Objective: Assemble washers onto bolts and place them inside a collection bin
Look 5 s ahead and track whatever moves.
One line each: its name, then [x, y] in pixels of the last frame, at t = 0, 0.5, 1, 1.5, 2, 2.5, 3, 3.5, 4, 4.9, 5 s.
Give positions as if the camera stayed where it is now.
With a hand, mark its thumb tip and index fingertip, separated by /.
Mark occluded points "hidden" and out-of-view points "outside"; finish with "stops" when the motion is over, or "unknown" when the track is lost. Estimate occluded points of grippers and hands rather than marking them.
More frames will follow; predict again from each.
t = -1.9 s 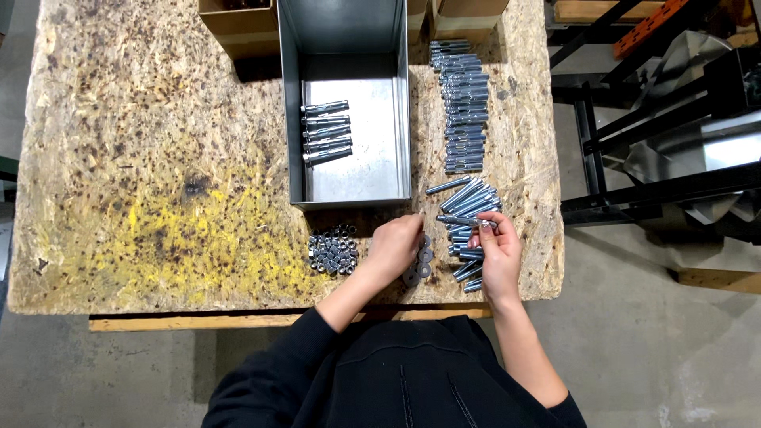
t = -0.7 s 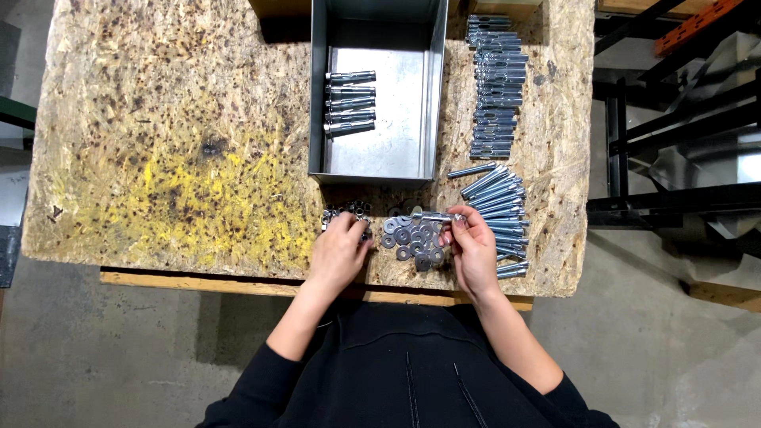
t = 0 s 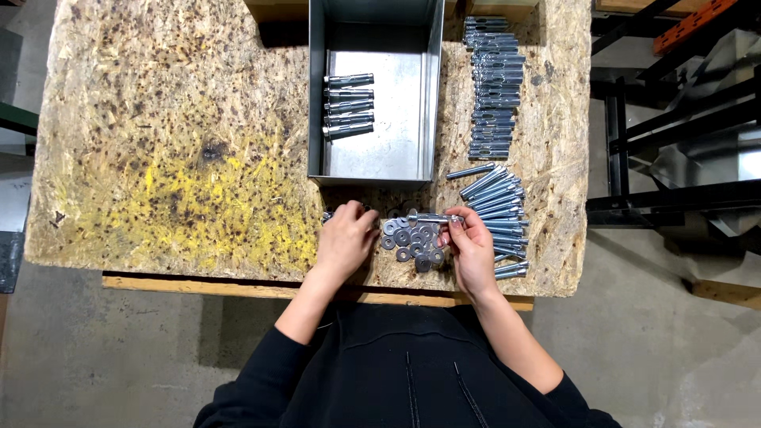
steel bolt with sleeve: [434, 219] [426, 221] [412, 220] [418, 209] [409, 203] [373, 156] [356, 49] [351, 69] stops
flat steel washer: [413, 218] [404, 221] [400, 216] [395, 210] [385, 204] [348, 159] [338, 47] hidden hidden hidden hidden
left hand: [375, 233]/[372, 219] [402, 231]/[401, 217] [378, 214]/[384, 230] [399, 224]/[398, 196] [379, 207]/[381, 197] [341, 161]/[345, 156] [289, 103]/[297, 92] [265, 122]/[276, 119] [266, 154]/[277, 156] [384, 219]/[389, 220] [392, 224]/[396, 225]
right hand: [453, 219]/[448, 212] [451, 221]/[446, 215] [437, 219]/[431, 214] [440, 204]/[433, 199] [430, 199]/[424, 192] [398, 152]/[389, 150] [370, 51]/[368, 48] [365, 69]/[358, 62] [374, 58]/[362, 47] [509, 281]/[509, 278] [506, 280]/[509, 275]

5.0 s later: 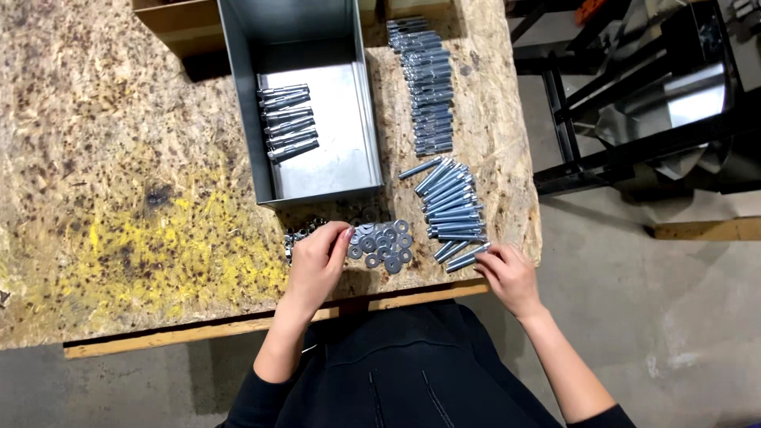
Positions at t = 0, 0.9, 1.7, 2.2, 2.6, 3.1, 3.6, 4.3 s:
steel bolt: [467, 262] [460, 269] [505, 230] [516, 215] [499, 191] [445, 206] [400, 217] [431, 219]
slotted metal sleeve: hidden [435, 151] [438, 145] [435, 144] [439, 173] [389, 217] [387, 221] [424, 219]
left hand: [350, 232]/[355, 232] [391, 266]/[391, 252] [430, 141]/[429, 138] [419, 148]/[420, 145] [428, 186]/[431, 174] [370, 224]/[373, 214] [382, 227]/[385, 218] [375, 225]/[360, 220]
right hand: [475, 263]/[477, 257] [469, 270]/[472, 266] [508, 239]/[505, 235] [522, 223]/[518, 219] [517, 196]/[509, 189] [469, 203]/[458, 200] [404, 217]/[391, 204] [446, 218]/[434, 214]

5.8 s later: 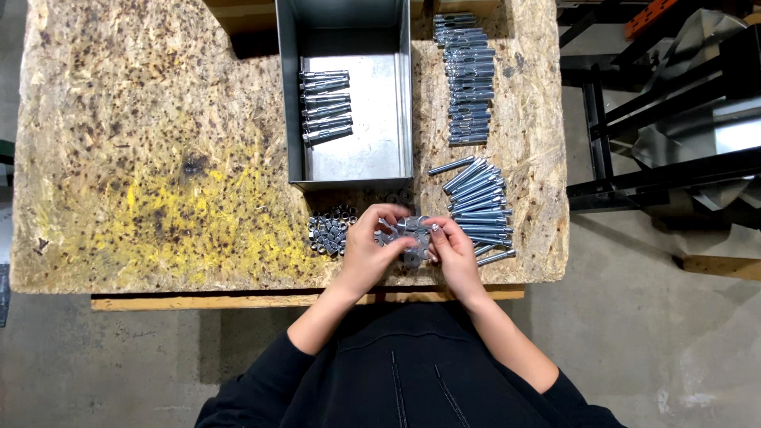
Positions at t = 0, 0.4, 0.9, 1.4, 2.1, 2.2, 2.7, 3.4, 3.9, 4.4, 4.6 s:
steel bolt: [417, 229] [418, 226] [417, 229] [411, 232] [410, 231] [411, 231] [415, 230] [412, 227] [413, 227] [402, 223] [401, 217]
slotted metal sleeve: [415, 229] [414, 225] [413, 229] [409, 232] [408, 231] [409, 231] [412, 230] [411, 227] [411, 227] [401, 223] [400, 217]
flat steel washer: [398, 228] [400, 223] [398, 227] [393, 231] [394, 229] [394, 229] [395, 228] hidden hidden [385, 221] [384, 216]
small hex nut: hidden hidden [356, 219] [387, 231] [389, 229] [389, 229] [391, 228] [390, 227] [385, 224] [379, 221] [378, 216]
left hand: [421, 240]/[395, 227] [341, 223]/[325, 214] [361, 222]/[356, 215] [386, 234]/[389, 228] [385, 223]/[391, 228] [387, 223]/[393, 227] [391, 229]/[393, 224] [396, 231]/[397, 217] [394, 233]/[399, 222] [379, 223]/[379, 214] [380, 225]/[373, 196]
right hand: [436, 227]/[423, 224] [436, 226]/[423, 224] [436, 228]/[424, 225] [427, 232]/[418, 226] [428, 233]/[418, 226] [429, 232]/[420, 225] [431, 231]/[422, 224] [429, 227]/[418, 223] [431, 227]/[418, 225] [421, 220]/[409, 216] [419, 215]/[410, 211]

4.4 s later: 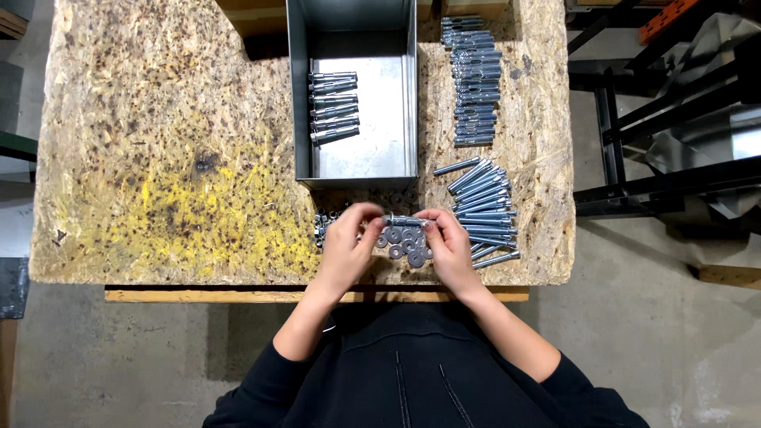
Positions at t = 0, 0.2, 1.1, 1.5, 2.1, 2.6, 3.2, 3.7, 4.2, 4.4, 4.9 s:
steel bolt: [408, 221] [407, 215] [336, 59] [339, 66] stops
slotted metal sleeve: [407, 221] [406, 215] [335, 60] [337, 67] hidden hidden hidden hidden hidden hidden hidden
steel bolt: [497, 259] [497, 259] [497, 259] [497, 259] [497, 259] [497, 259] [492, 264] [513, 264] [566, 195] [549, 174] [522, 205]
slotted metal sleeve: hidden hidden hidden hidden hidden [477, 145] [477, 145] [477, 145] [461, 153] [492, 150] [493, 209]
flat steel washer: [391, 219] [390, 214] [321, 59] hidden hidden hidden hidden hidden hidden hidden hidden
small hex nut: [385, 219] [384, 214] [316, 60] hidden hidden hidden hidden hidden hidden hidden hidden
left hand: [385, 221]/[385, 212] [386, 223]/[380, 194] [280, 114]/[283, 107] [251, 159]/[263, 159] [240, 169]/[257, 175] [326, 208]/[336, 208] [461, 265]/[460, 262] [473, 153]/[469, 140] [450, 152]/[450, 141] [480, 161]/[476, 152] [481, 218]/[481, 206]
right hand: [426, 219]/[415, 215] [425, 213]/[416, 210] [347, 66]/[349, 60] [342, 68]/[342, 62] [344, 53]/[337, 41] [492, 174]/[491, 165] [507, 264]/[506, 257] [526, 265]/[528, 259] [574, 212]/[569, 197] [566, 184]/[555, 174] [545, 203]/[534, 195]

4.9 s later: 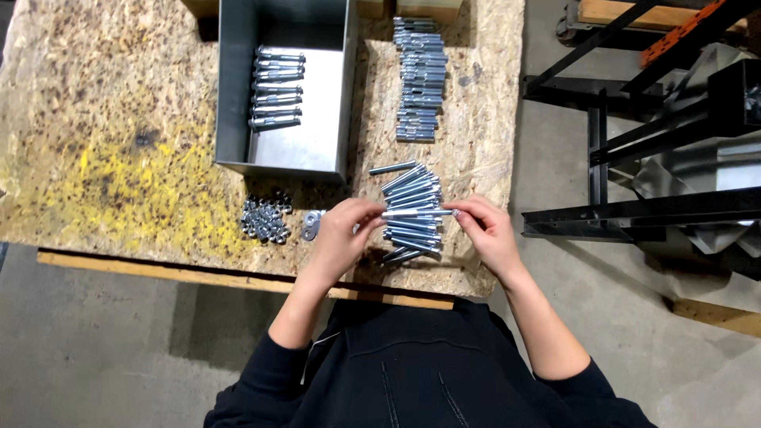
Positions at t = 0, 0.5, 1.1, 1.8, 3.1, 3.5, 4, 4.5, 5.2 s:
steel bolt: [435, 213] [398, 232] [412, 221] [387, 230] [380, 236] [381, 243] [384, 245] [343, 247] [294, 229]
slotted metal sleeve: [401, 213] [395, 232] [409, 221] [386, 230] [378, 236] [379, 243] [381, 245] [342, 247] [295, 229]
left hand: [387, 221]/[388, 209] [355, 232]/[348, 218] [362, 235]/[354, 233] [369, 235]/[361, 235] [356, 237]/[353, 228] [354, 234]/[356, 259] [356, 246]/[356, 260] [318, 247]/[319, 258] [254, 230]/[257, 210]
right hand: [456, 213]/[446, 203] [416, 230]/[401, 223] [434, 220]/[421, 215] [404, 230]/[391, 222] [396, 235]/[383, 229] [398, 242]/[386, 235] [399, 241]/[388, 237] [357, 241]/[347, 236] [314, 227]/[304, 221]

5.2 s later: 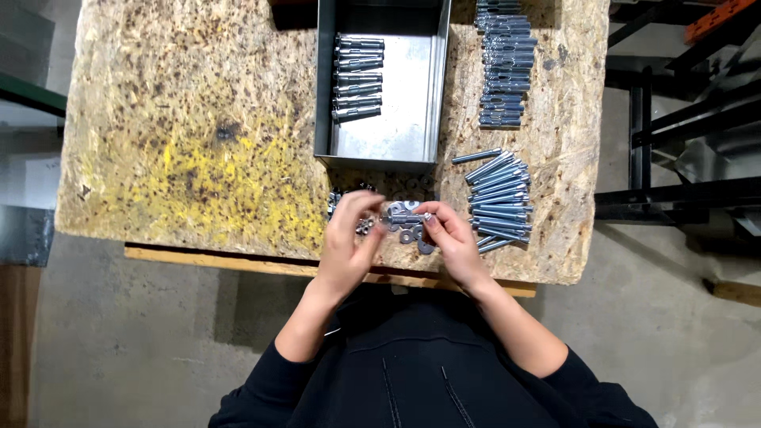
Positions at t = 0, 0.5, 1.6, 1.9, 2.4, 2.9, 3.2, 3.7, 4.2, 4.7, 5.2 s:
steel bolt: [409, 219] [377, 207] [365, 23] [366, 34] stops
slotted metal sleeve: [407, 219] [374, 207] [364, 24] [364, 35] hidden hidden hidden hidden hidden hidden hidden
slotted metal sleeve: hidden hidden hidden hidden hidden hidden hidden [497, 134] [497, 134] [496, 133] [475, 197]
left hand: [386, 220]/[387, 201] [348, 209]/[357, 198] [274, 106]/[285, 103] [266, 122]/[277, 126] [267, 128]/[277, 135] [294, 156]/[304, 162] [356, 173]/[365, 179] [493, 175]/[496, 168] [503, 106]/[498, 85] [505, 100]/[497, 91] [490, 197]/[482, 192]
right hand: [430, 216]/[416, 211] [395, 208]/[383, 201] [375, 28]/[376, 20] [371, 35]/[373, 28] [374, 29]/[370, 17] [436, 80]/[427, 72] [521, 159]/[516, 149] [538, 119]/[539, 105] [522, 102]/[530, 88] [525, 97]/[535, 81] [537, 242]/[541, 231]

